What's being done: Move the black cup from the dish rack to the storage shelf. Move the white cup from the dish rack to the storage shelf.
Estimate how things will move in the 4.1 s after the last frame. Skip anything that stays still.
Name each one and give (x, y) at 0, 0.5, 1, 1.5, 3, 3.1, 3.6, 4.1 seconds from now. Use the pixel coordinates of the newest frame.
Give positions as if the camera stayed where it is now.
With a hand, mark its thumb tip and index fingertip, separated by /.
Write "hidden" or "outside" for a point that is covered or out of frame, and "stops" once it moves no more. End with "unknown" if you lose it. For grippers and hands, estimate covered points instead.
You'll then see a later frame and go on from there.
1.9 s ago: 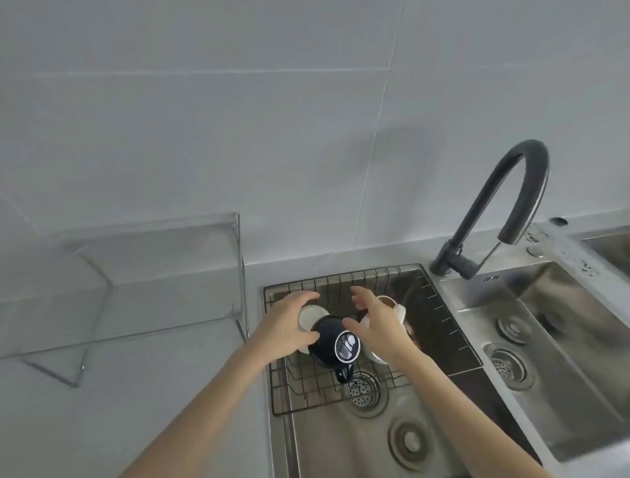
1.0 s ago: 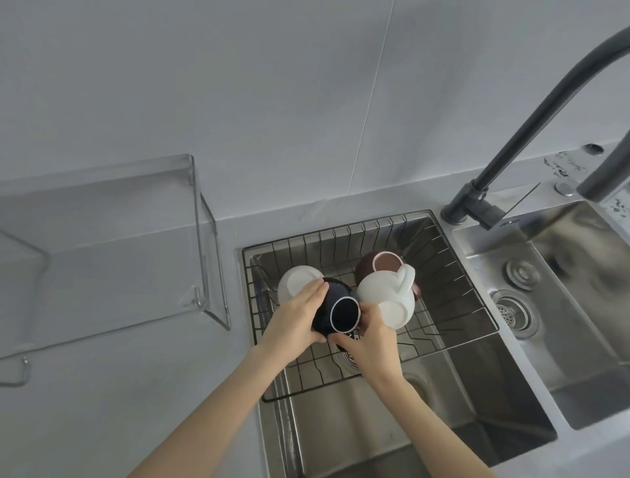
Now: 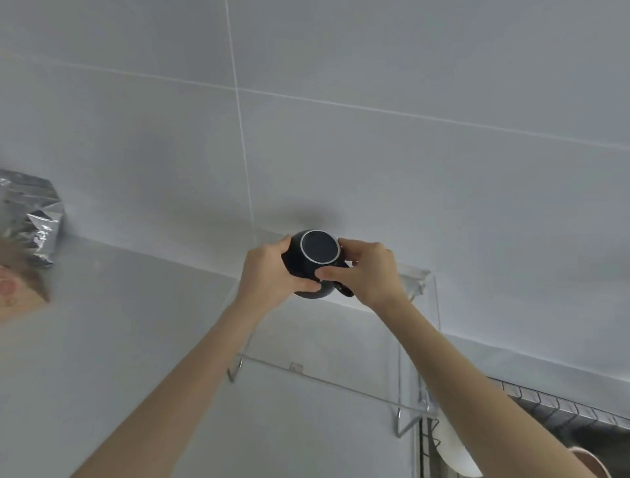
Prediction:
black cup: (315, 261) (288, 259) stops
white cup: outside outside outside outside (560, 381) (530, 346) (403, 300) (395, 299)
left hand: (321, 288)/(307, 247) (290, 280)/(282, 245) (288, 279)/(281, 250) (516, 419)/(509, 349) (560, 409)/(536, 383) (540, 363)/(501, 351) (400, 293)/(371, 299) (392, 285)/(375, 287)
right hand: (319, 275)/(321, 254) (286, 265)/(291, 254) (284, 264)/(291, 250) (579, 366)/(564, 341) (594, 430)/(609, 332) (560, 381)/(573, 291) (420, 302)/(433, 266) (412, 290)/(426, 269)

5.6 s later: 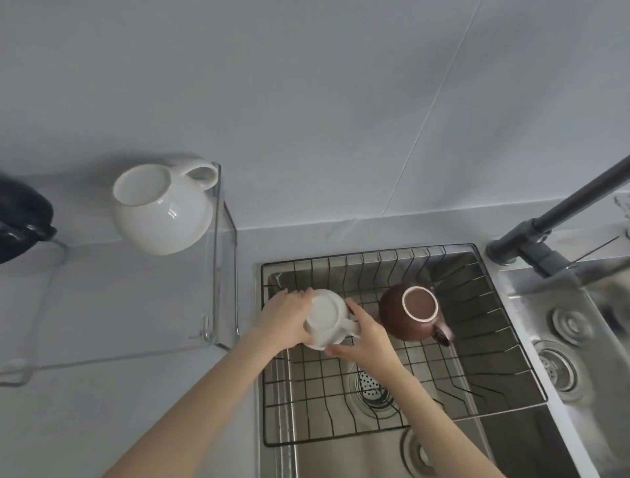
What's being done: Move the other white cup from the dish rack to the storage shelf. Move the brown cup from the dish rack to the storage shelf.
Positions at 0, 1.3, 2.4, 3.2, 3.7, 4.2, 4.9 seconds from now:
white cup: (324, 318) outside outside stops
brown cup: (411, 312) (411, 312) (411, 312) (411, 312) (415, 312) (406, 309) (136, 281)
left hand: (315, 338)/(313, 286) outside outside (357, 352)/(338, 268) (409, 343)/(392, 288) (406, 339)/(383, 287) (157, 335)/(93, 251)
right hand: (327, 351)/(342, 302) outside/(20, 303) outside (409, 288)/(406, 259) (415, 342)/(435, 297) (403, 338)/(422, 293) (152, 341)/(147, 239)

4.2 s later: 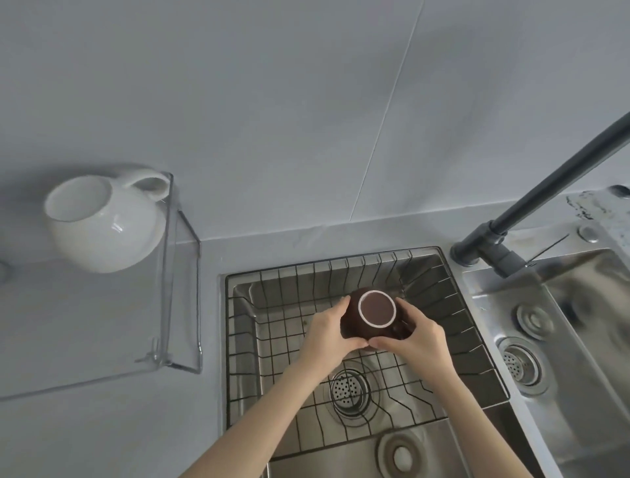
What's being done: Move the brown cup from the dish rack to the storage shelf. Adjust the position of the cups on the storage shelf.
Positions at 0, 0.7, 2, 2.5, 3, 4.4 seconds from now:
brown cup: (373, 315) (56, 307) outside (7, 346) outside (41, 334)
left hand: (372, 345)/(350, 294) (85, 364)/(11, 275) outside outside outside outside
right hand: (370, 345)/(389, 299) (76, 372)/(73, 260) (86, 363)/(109, 296) (67, 411)/(103, 323) (18, 403)/(39, 326) outside

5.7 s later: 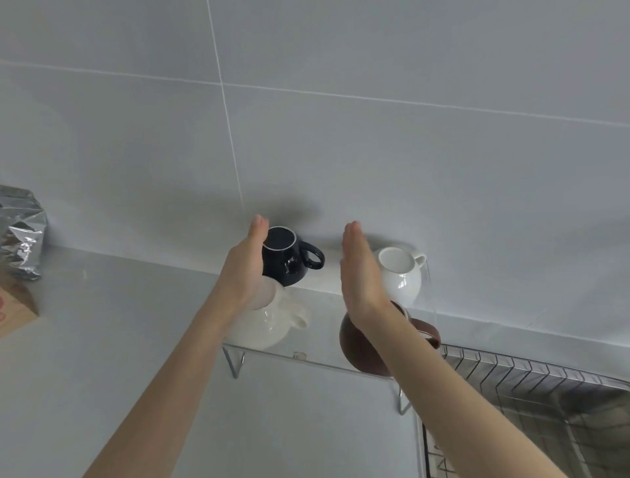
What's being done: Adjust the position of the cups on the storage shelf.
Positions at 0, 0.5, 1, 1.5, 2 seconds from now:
white cup: (397, 275) (393, 274) (385, 273) (381, 271) (379, 272)
left hand: (263, 218)/(280, 222) (361, 244)/(394, 273) (365, 243)/(371, 268) (347, 232)/(372, 250) (347, 238)/(375, 250)
right hand: (354, 223)/(348, 222) (467, 246)/(429, 248) (458, 255)/(424, 252) (458, 284)/(428, 270) (455, 281)/(426, 269)

